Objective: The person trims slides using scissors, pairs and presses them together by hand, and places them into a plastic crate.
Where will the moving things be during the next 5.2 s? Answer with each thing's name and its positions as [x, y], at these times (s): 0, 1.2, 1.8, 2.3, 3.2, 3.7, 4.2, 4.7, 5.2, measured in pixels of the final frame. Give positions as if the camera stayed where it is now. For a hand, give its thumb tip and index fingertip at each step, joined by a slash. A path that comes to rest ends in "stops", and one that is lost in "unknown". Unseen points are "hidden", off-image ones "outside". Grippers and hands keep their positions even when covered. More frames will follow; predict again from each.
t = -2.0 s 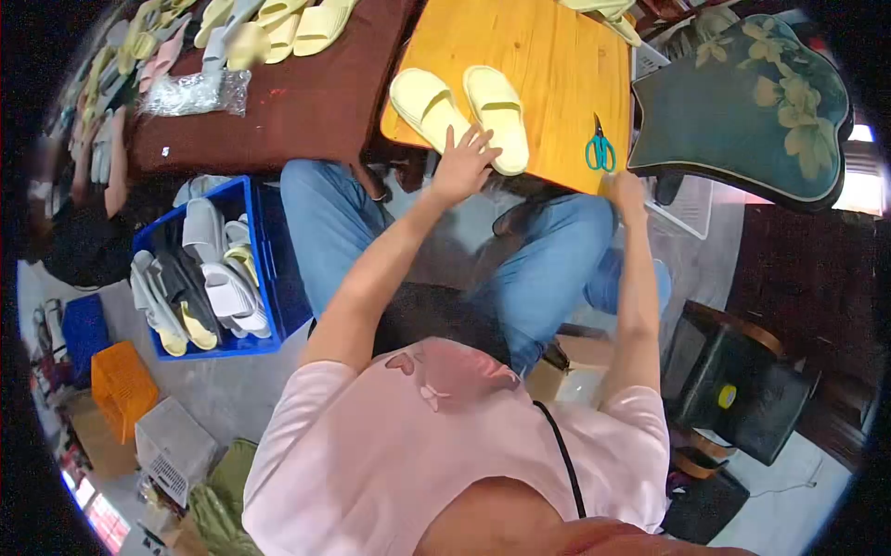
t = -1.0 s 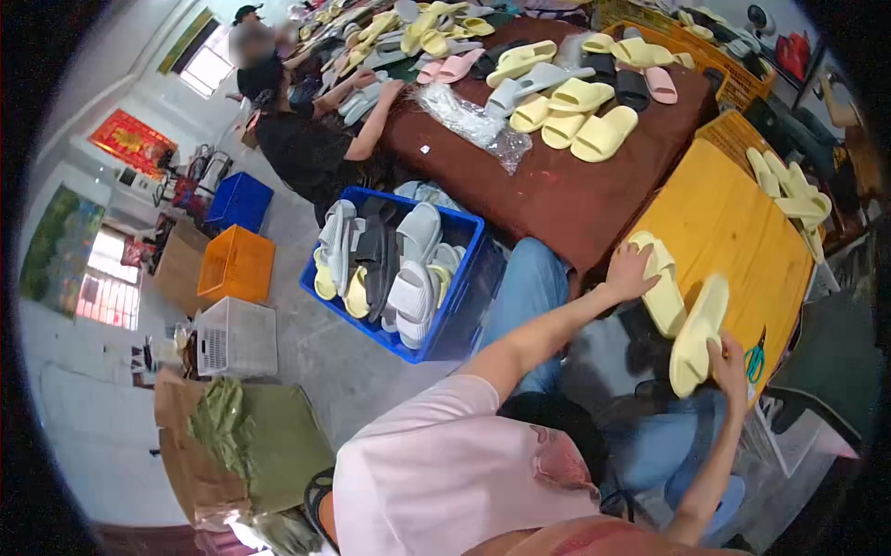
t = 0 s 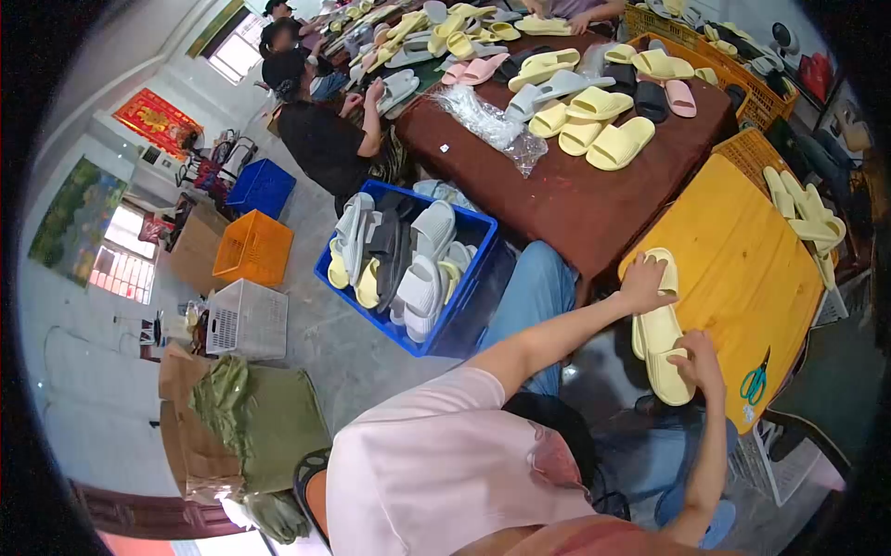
pale yellow slide: [654, 292] [673, 304] [621, 330] [591, 341] [366, 235] [356, 240] stops
pale yellow slide: [667, 350] [687, 320] [635, 341] [605, 350] [372, 243] [365, 247] stops
left hand: [672, 301]/[663, 262] [673, 264]/[645, 246] [590, 275]/[601, 285] [562, 292]/[572, 298] [346, 273]/[355, 268] [348, 263]/[351, 276] [609, 255]/[616, 232] [720, 413]/[751, 393] [718, 411]/[750, 391]
right hand: [670, 362]/[681, 353] [722, 333]/[719, 330] [698, 346]/[679, 335] [658, 351]/[645, 344] [586, 290]/[581, 292] [632, 352]/[626, 354] [729, 414]/[726, 408] [770, 450]/[769, 440] [778, 420]/[762, 426]

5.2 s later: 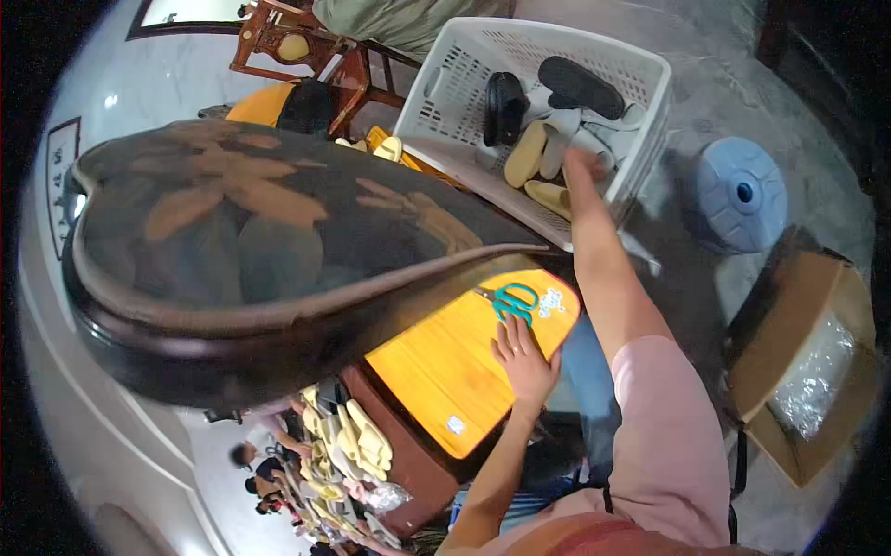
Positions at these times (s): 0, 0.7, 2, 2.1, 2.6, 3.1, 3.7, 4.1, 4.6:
light grey slide: hidden hidden [695, 186] [674, 259] [416, 408] [455, 391] [449, 407] [438, 415] [466, 387]
light grey slide: hidden hidden [770, 339] [710, 442] [446, 484] [448, 386] stops
teal-handled scissors: [511, 300] [511, 300] [511, 300] [511, 300] [505, 303] [499, 306] [484, 315] [453, 432] [454, 427]
left hand: [558, 347]/[519, 319] [557, 346]/[517, 319] [536, 413]/[514, 394] [540, 437]/[551, 415] [419, 488]/[425, 468] [449, 448]/[463, 433] [458, 460]/[447, 466] [444, 456]/[425, 456] [415, 376]/[412, 370]
right hand: [572, 146]/[592, 159] [557, 138]/[557, 142] [765, 470]/[781, 364] [718, 538]/[743, 470] [388, 505]/[397, 503] [471, 335]/[470, 320] [480, 352]/[476, 325] [430, 447]/[456, 447] [436, 439]/[453, 438]

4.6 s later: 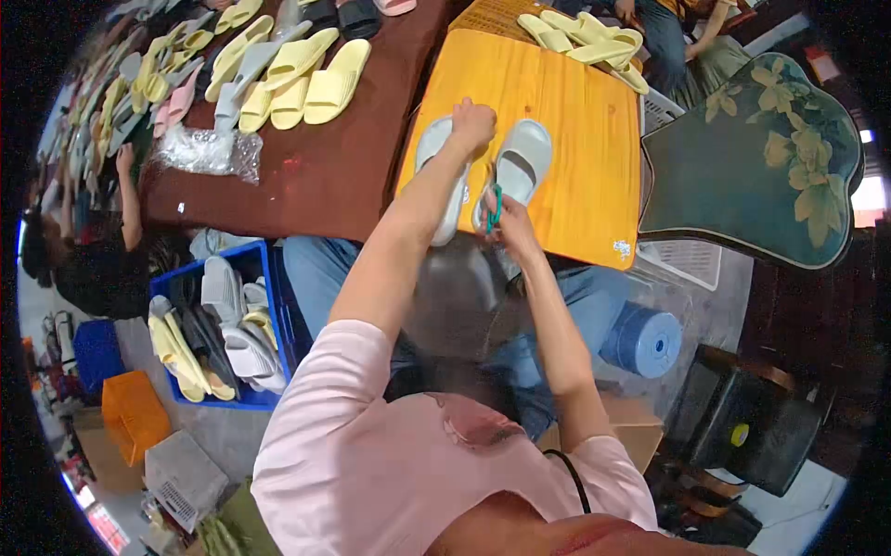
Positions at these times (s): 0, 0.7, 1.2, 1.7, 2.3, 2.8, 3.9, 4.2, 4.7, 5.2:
light grey slide: [440, 178] [441, 180] [441, 180] [439, 175] [441, 173] [441, 173] [441, 173] [441, 173] [447, 183] [452, 193]
light grey slide: [517, 170] [517, 170] [517, 170] [489, 182] [491, 179] [491, 179] [491, 179] [491, 179] [499, 180] [546, 215]
teal-handled scissors: [493, 203] [605, 210] [607, 218] stops
left hand: [490, 130]/[491, 124] [403, 165]/[407, 159] [434, 309]/[441, 298] [467, 250]/[471, 213] [470, 245]/[469, 212] [470, 246]/[469, 211] [473, 244]/[472, 209] [473, 244]/[472, 210] [478, 276]/[480, 225] [461, 170]/[442, 127]
right hand: [489, 191]/[485, 208] [600, 221]/[616, 218] [517, 207]/[543, 186] [499, 222]/[501, 214] [490, 231]/[491, 230] [491, 227]/[488, 226] [628, 247]/[634, 249] [620, 244]/[620, 248] [495, 167]/[491, 124] [564, 212]/[593, 191]

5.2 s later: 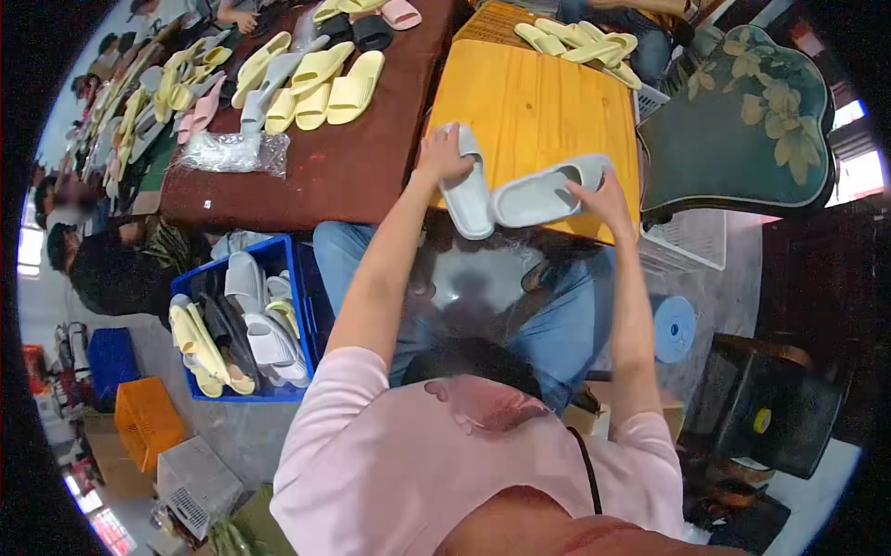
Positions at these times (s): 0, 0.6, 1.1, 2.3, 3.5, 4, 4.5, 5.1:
light grey slide: [551, 192] [527, 189] [537, 194] [566, 193] [532, 204] [538, 198] stops
left hand: [472, 159]/[453, 123] [464, 185]/[432, 182] [484, 202]/[456, 167] [509, 185]/[507, 170] [488, 214]/[494, 201] [482, 213]/[486, 209] [484, 217]/[490, 216] [487, 219]/[493, 214]
right hand: [567, 186]/[592, 168] [519, 183]/[568, 178] [532, 189]/[582, 180] [565, 197]/[617, 177] [557, 179]/[582, 157] [546, 192]/[585, 155] [551, 194]/[586, 159] [552, 195]/[590, 158]

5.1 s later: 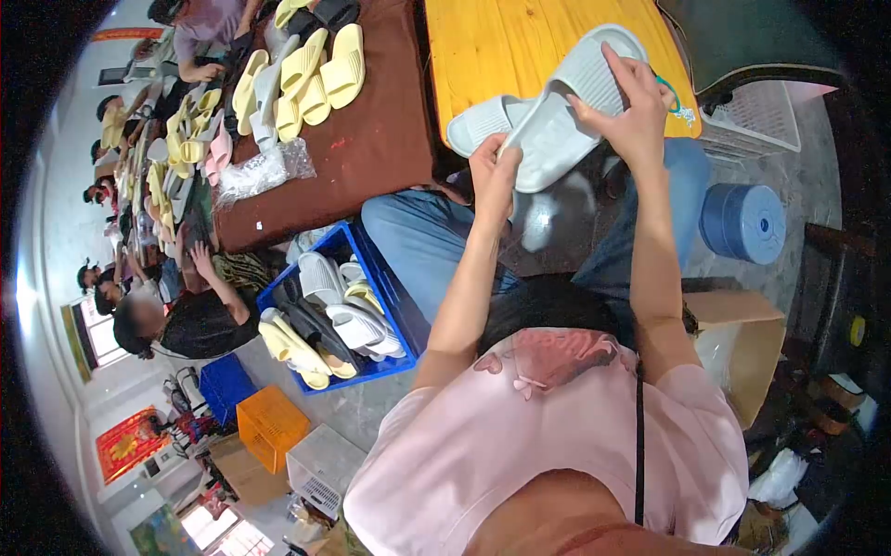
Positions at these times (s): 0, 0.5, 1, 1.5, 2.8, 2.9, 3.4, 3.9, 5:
light grey slide: [491, 126] [491, 126] [491, 126] [508, 126] stops
light grey slide: [571, 110] [581, 111] [569, 127] [616, 103] [630, 111] [631, 129] [620, 176] [595, 162] [508, 165]
left hand: [516, 149]/[522, 141] [523, 141]/[525, 142] [516, 158]/[520, 151] [482, 137]/[466, 127] [569, 124]/[564, 120] [571, 151]/[567, 150] [569, 199]/[569, 200] [546, 205]/[548, 197] [446, 211]/[431, 203]
right hand: [576, 102]/[603, 47] [590, 107]/[621, 54] [577, 107]/[607, 62] [610, 92]/[667, 72] [647, 128]/[689, 91] [646, 141]/[681, 102] [655, 154]/[669, 120] [624, 141]/[641, 96] [536, 189]/[574, 138]

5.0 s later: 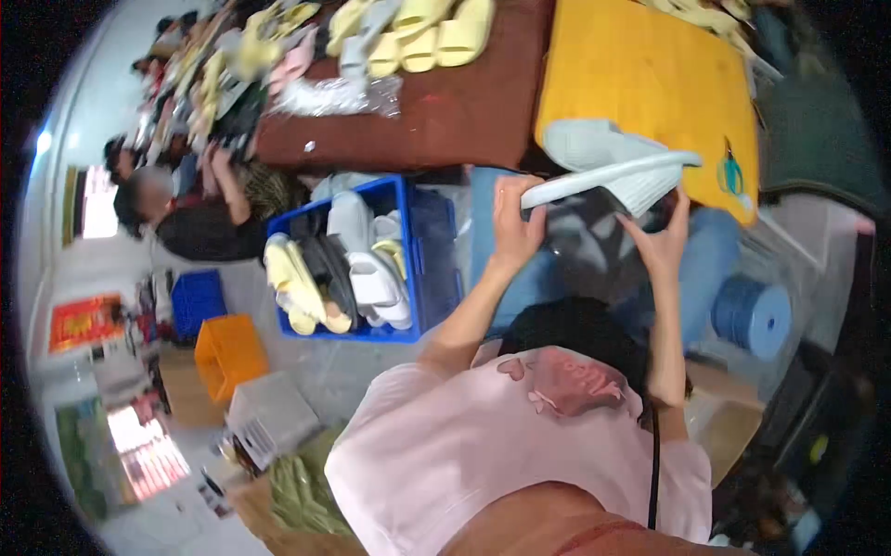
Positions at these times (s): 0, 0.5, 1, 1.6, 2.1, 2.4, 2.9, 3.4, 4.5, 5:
light grey slide: [601, 146] [601, 146] [601, 146] [601, 146] [597, 149] [580, 156] [462, 204] [400, 216] [471, 207] [490, 200]
light grey slide: [613, 181] [401, 161] [352, 158] [635, 172] [664, 154] [653, 152] [497, 109] [422, 138] [502, 181] [515, 180]
left hand: [542, 198]/[536, 184] [384, 215]/[387, 209] [356, 198]/[355, 189] [565, 161]/[566, 148] [577, 143]/[564, 144] [550, 156]/[540, 159] [421, 230]/[424, 244] [373, 250]/[379, 253] [434, 203]/[418, 198] [438, 203]/[431, 203]
right hand: [622, 212]/[670, 183] [591, 183]/[596, 157] [628, 155]/[642, 135] [659, 180]/[691, 149] [663, 154]/[702, 137] [685, 152]/[717, 137] [533, 90]/[551, 69] [443, 108]/[451, 82] [508, 163]/[516, 129] [553, 148]/[553, 142]

